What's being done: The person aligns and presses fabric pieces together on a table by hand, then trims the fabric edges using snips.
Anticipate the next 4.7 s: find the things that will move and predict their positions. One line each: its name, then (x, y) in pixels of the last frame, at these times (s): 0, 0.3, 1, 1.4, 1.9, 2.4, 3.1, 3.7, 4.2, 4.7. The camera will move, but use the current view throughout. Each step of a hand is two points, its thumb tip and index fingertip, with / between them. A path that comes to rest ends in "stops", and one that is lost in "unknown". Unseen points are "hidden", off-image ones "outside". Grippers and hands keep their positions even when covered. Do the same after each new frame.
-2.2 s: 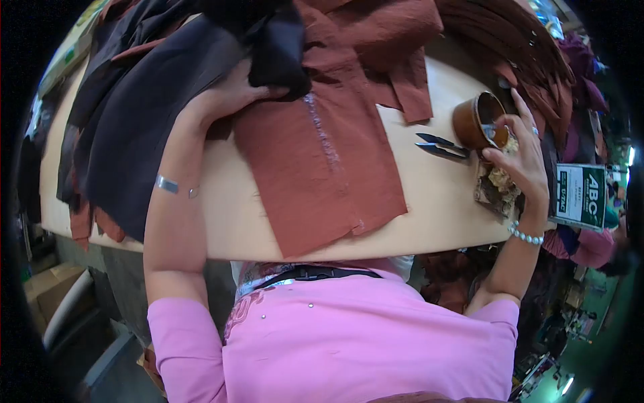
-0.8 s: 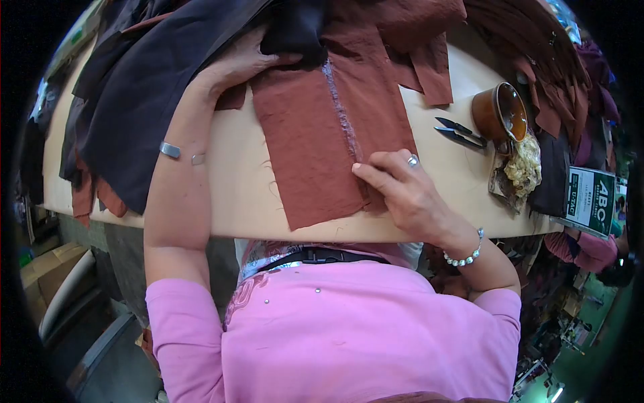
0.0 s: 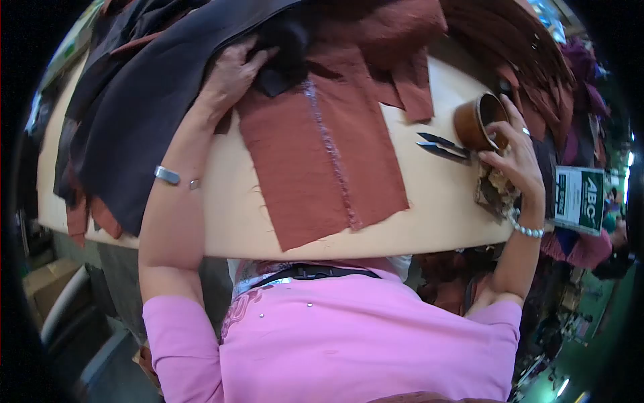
left hand: (273, 51)/(272, 42) (267, 51)/(271, 41) (275, 66)/(272, 60) (275, 65)/(270, 59) (275, 66)/(272, 60) (275, 65)/(271, 58) (277, 66)/(273, 59) (277, 65)/(272, 60) (275, 65)/(273, 58) (276, 68)/(270, 64)
right hand: (485, 156)/(493, 130) (457, 142)/(465, 126) (322, 88)/(302, 81) (339, 125)/(318, 122) (349, 142)/(317, 130) (359, 165)/(324, 149) (369, 230)/(353, 220) (479, 152)/(487, 124) (415, 149)/(401, 135) (363, 177)/(337, 173)

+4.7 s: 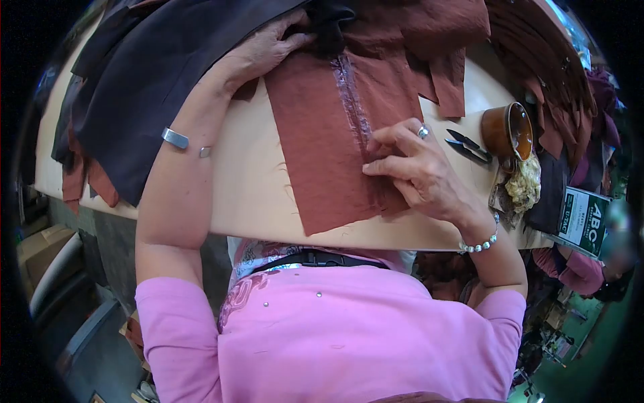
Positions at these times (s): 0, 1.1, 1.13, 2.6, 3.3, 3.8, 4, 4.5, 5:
rust-brown garment piece with dark lining: (324, 69) (326, 64) (325, 64) (297, 28) (212, 33) (228, 8) (176, 23) (161, 14) outside
left hand: (311, 40)/(304, 35) (310, 38)/(303, 31) (309, 39)/(303, 31) (336, 44)/(332, 17) (345, 51)/(360, 38) unknown
right hand: (391, 167)/(366, 158) (517, 163)/(523, 155) (518, 163)/(525, 157) (526, 106)/(558, 81) unknown

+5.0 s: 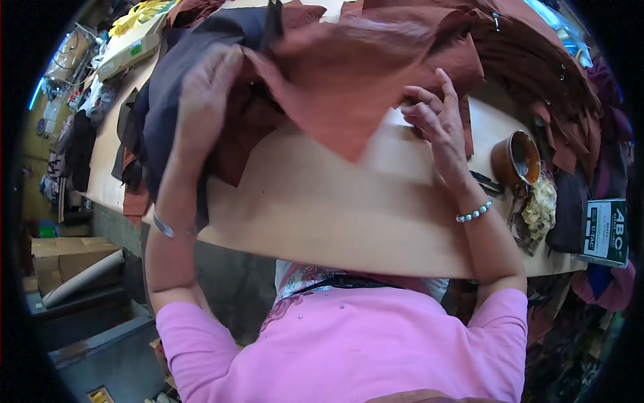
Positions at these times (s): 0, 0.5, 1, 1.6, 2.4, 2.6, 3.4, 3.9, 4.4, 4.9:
rust-brown garment piece with dark lining: (277, 81) (294, 120) (308, 141) (315, 138) (317, 131) (319, 127) (319, 117) (318, 120) (320, 122) (325, 122)
left hand: (232, 54)/(249, 61) (306, 161)/(306, 152) (294, 189)/(315, 173) (318, 199)/(325, 189) (286, 74)/(285, 68) (300, 72)/(296, 51) (351, 153)/(360, 144) (356, 155)/(363, 139) (359, 154)/(359, 142) (369, 157)/(371, 153)
right hand: (416, 104)/(433, 72) (415, 132)/(414, 85) (356, 100)/(345, 61) (338, 62)/(337, 26) (397, 126)/(387, 90) (392, 123)/(383, 89) (395, 126)/(387, 86) (395, 127)/(389, 89) (396, 127)/(385, 91) (395, 123)/(381, 93)

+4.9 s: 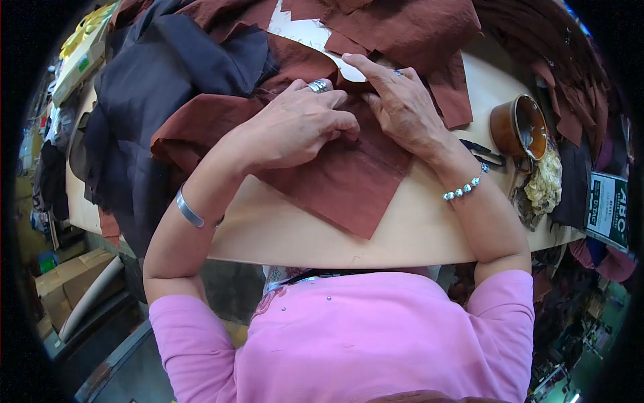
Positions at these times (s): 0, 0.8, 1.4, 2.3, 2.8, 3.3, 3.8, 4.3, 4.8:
rust-brown garment piece with dark lining: (277, 101) (283, 109) (290, 111) (293, 113) (290, 115) (282, 106) stops
left hand: (338, 136)/(340, 131) (353, 151)/(367, 150) (367, 154)/(370, 150) (366, 159)/(377, 148) (367, 168)/(393, 170) (333, 141)/(343, 126) (321, 131)/(329, 128) (314, 139)/(352, 137) (313, 132)/(321, 125)

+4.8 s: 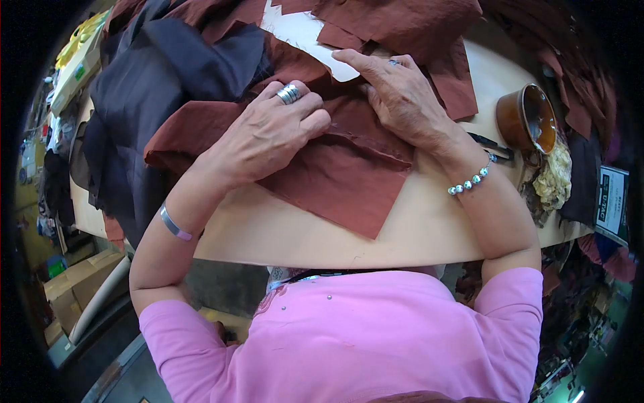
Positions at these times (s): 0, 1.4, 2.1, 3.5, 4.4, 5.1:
rust-brown garment piece with dark lining: (277, 103) (257, 118) (257, 119) (256, 114) (261, 114) (283, 111)
left hand: (306, 129)/(315, 122) (272, 118)/(275, 113) (265, 119)/(268, 113) (260, 116)/(269, 105) (264, 116)/(271, 108) (279, 120)/(290, 102)
right hand: (366, 87)/(336, 54) (372, 82)/(335, 49) (356, 81)/(330, 36) (355, 81)/(326, 44) (355, 81)/(325, 43) (349, 82)/(328, 43)

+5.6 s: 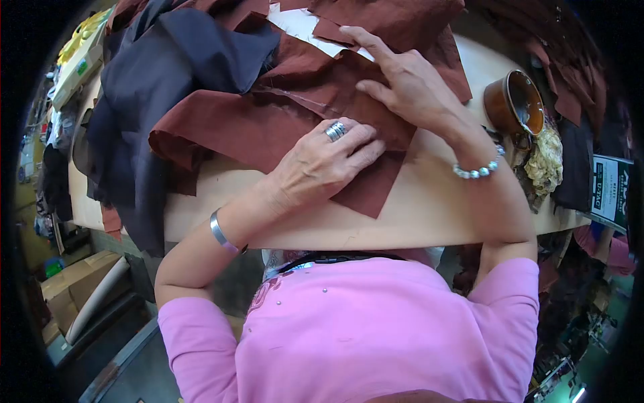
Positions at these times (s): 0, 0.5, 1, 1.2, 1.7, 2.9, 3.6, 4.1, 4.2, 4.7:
left hand: (352, 158)/(377, 139) (347, 157)/(369, 142) (359, 182)/(386, 160) (359, 188)/(389, 169) (347, 169)/(361, 143) (318, 157)/(338, 124) (319, 156)/(335, 124) (319, 162)/(342, 133) (322, 162)/(340, 131) (298, 146)/(317, 116)
right hand: (368, 82)/(344, 27) (401, 112)/(380, 59) (400, 112)/(377, 68) (400, 112)/(376, 69) (385, 100)/(363, 54) (379, 94)/(349, 52) (360, 81)/(332, 38) (354, 105)/(331, 38) (357, 125)/(331, 46) (352, 95)/(332, 33)

